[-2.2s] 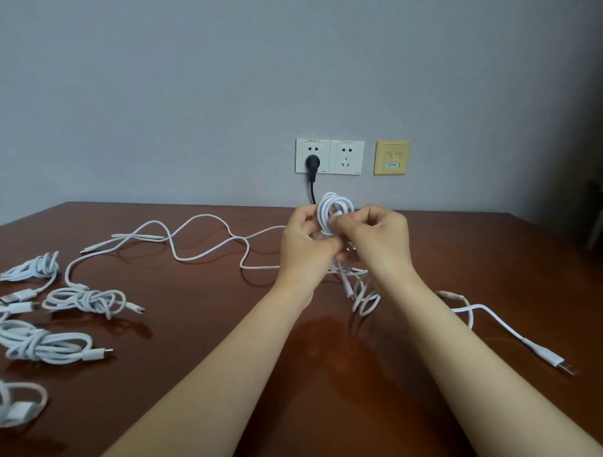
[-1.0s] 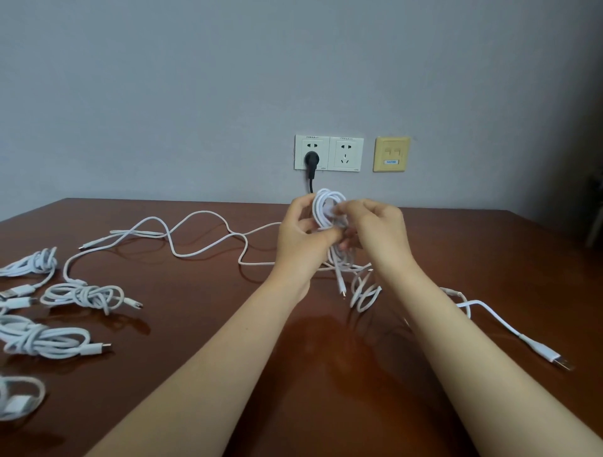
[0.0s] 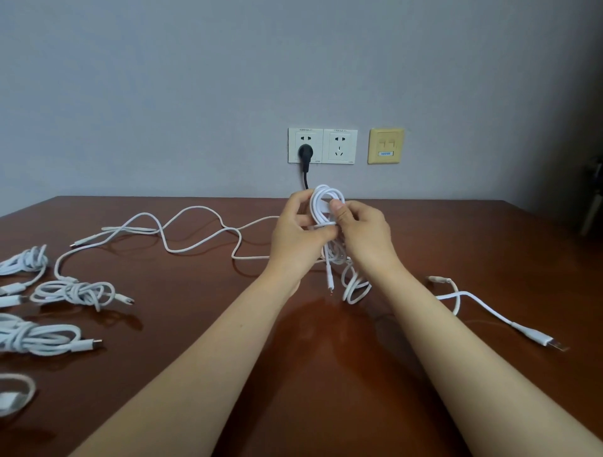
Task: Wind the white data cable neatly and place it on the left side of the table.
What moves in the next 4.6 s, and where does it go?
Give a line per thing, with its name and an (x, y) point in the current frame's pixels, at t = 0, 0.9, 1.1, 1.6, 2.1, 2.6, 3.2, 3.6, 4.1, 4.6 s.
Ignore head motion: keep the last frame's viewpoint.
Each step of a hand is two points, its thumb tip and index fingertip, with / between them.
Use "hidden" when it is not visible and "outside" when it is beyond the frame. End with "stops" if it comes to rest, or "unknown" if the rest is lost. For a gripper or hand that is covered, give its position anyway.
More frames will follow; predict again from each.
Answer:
white data cable: (329, 222) (288, 217) (269, 202) (172, 198) (106, 247) (110, 266) (102, 267) stops
white data cable with tapered plugs: (262, 257) (262, 257) (262, 257) (262, 257) (262, 257) (262, 257) (293, 261) (276, 233) (313, 238) (317, 264)
left hand: (338, 229)/(331, 193) (306, 231)/(293, 190) (273, 217)/(272, 183) (162, 187)/(163, 192) (74, 238)/(77, 245) (79, 242)/(77, 240) (127, 215)/(125, 202) (187, 197)/(191, 192) (249, 195)/(225, 154) (276, 226)/(281, 238)
right hand: (333, 198)/(327, 221) (291, 208)/(293, 215) (274, 196)/(276, 206) (186, 209)/(196, 200) (156, 254)/(141, 247) (180, 256)/(179, 230) (212, 221)/(214, 206) (284, 188)/(276, 179) (325, 191)/(330, 176) (365, 212)/(376, 189)

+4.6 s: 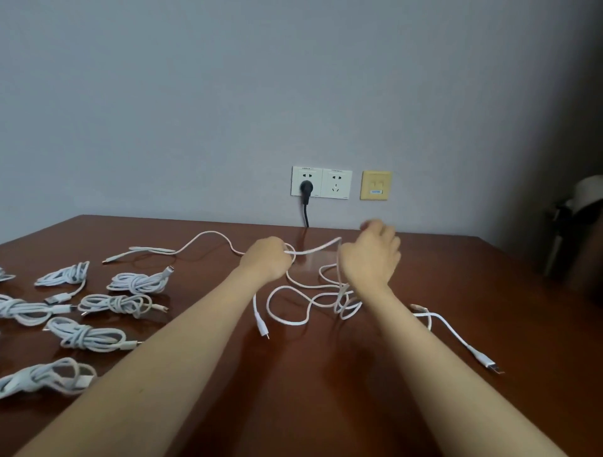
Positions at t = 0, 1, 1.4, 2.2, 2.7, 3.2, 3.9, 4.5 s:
white data cable with tapered plugs: (316, 287) (305, 285) (301, 282) (290, 300) (300, 297) (306, 282) (311, 270) (292, 257)
left hand: (283, 254)/(285, 264) (300, 254)/(321, 262) (283, 238)/(312, 241) (249, 237)/(255, 246) (283, 270)/(287, 272) (315, 253)/(323, 289) (334, 284)/(331, 289) (297, 242)/(303, 258)
right hand: (355, 247)/(364, 229) (307, 253)/(300, 268) (309, 263)/(308, 252) (295, 282)/(290, 293) (278, 287)/(287, 285) (303, 261)/(317, 249) (323, 241)/(322, 250) (321, 256)/(315, 264)

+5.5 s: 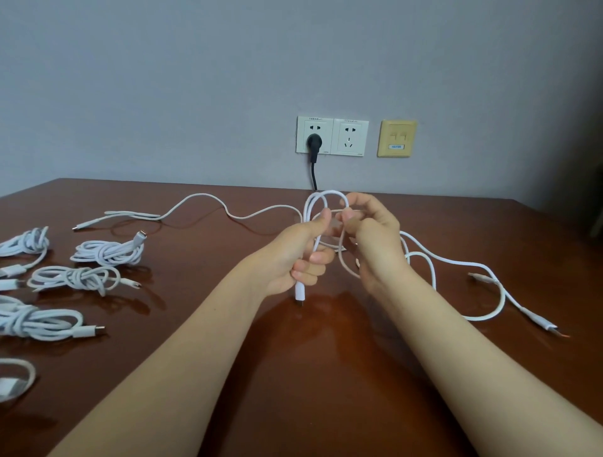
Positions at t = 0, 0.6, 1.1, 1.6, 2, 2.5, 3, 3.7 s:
white data cable with tapered plugs: (318, 221) (325, 218) (327, 222) (327, 224) (329, 218) (313, 217) (308, 216) (259, 226)
left hand: (334, 207)/(351, 234) (337, 216)/(350, 233) (337, 214)/(346, 236) (339, 215)/(353, 235) (340, 214)/(354, 227) (313, 215)/(319, 233) (305, 228)/(318, 237) (260, 219)/(269, 212)
right hand: (344, 221)/(338, 207) (342, 216)/(341, 209) (353, 217)/(349, 209) (347, 216)/(350, 212) (341, 224)/(335, 219) (313, 253)/(308, 244) (308, 260)/(309, 269) (313, 230)/(329, 249)

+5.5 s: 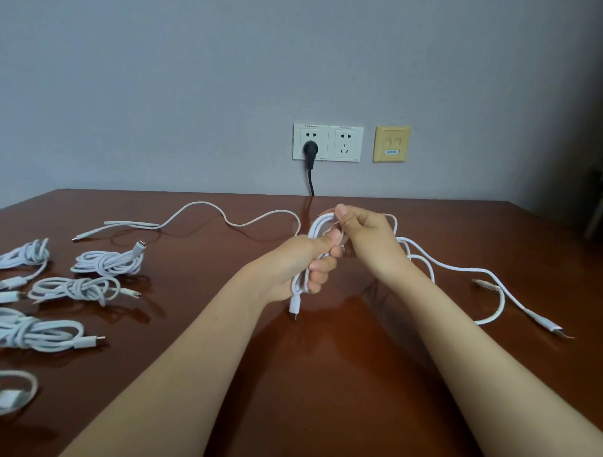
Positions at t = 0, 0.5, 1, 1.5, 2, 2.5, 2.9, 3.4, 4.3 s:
white data cable with tapered plugs: (316, 243) (284, 223) (290, 226) (298, 222) (275, 231) (254, 237) (275, 243) (305, 246) (293, 233)
right hand: (334, 205)/(326, 228) (324, 226)/(318, 229) (314, 235)/(305, 237) (310, 244)/(301, 251) (308, 250)/(303, 259) (309, 237)/(314, 251) (286, 240)/(289, 251) (308, 222)/(323, 228) (336, 211)/(330, 228)

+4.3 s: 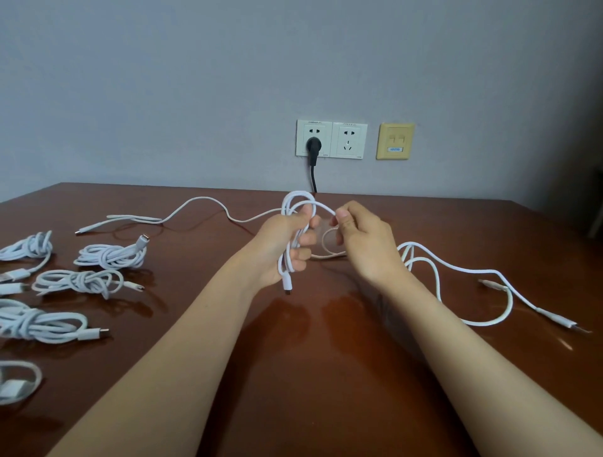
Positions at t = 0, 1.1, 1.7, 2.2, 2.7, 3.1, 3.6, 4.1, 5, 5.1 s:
white data cable with tapered plugs: (296, 229) (289, 220) (296, 214) (287, 224) (266, 224) (257, 222) (300, 245) (303, 254) (272, 223) (271, 225)
left hand: (311, 204)/(314, 226) (308, 204)/(316, 215) (309, 206)/(315, 225) (291, 201)/(302, 217) (259, 196)/(271, 205) (259, 194)/(271, 208) (305, 185)/(309, 245) (342, 257)/(328, 260) (270, 192)/(288, 210) (267, 194)/(287, 211)
right hand: (340, 207)/(333, 224) (321, 216)/(319, 228) (313, 224)/(319, 243) (313, 225)/(297, 227) (299, 238)/(323, 268) (305, 237)/(308, 243) (293, 240)/(321, 230) (313, 228)/(342, 234) (331, 213)/(328, 244) (320, 219)/(320, 252)

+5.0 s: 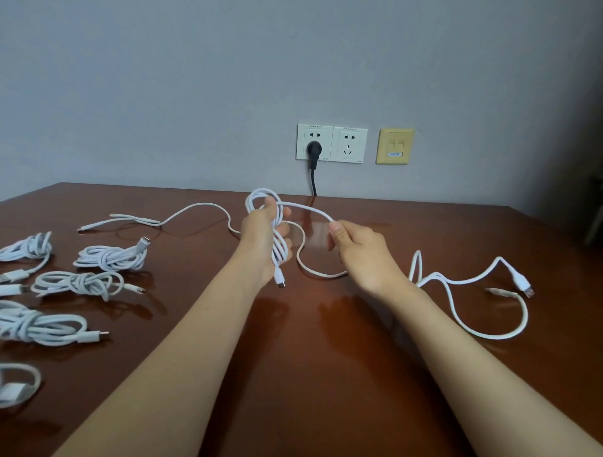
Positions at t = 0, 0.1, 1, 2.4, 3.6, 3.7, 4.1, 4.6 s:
white data cable with tapered plugs: (273, 227) (273, 228) (306, 233) (274, 237) (283, 224) (279, 224) (305, 237) (312, 255)
left hand: (271, 195)/(290, 214) (268, 197)/(288, 215) (321, 221)/(331, 230) (293, 200)/(291, 231) (300, 207)/(306, 214) (297, 205)/(301, 211) (323, 239)/(326, 251) (345, 262)/(338, 262)
right hand: (332, 218)/(329, 248) (321, 224)/(321, 256) (319, 242)/(329, 267) (304, 231)/(319, 240) (324, 217)/(333, 252) (326, 213)/(332, 250) (322, 231)/(315, 235) (332, 216)/(333, 216)

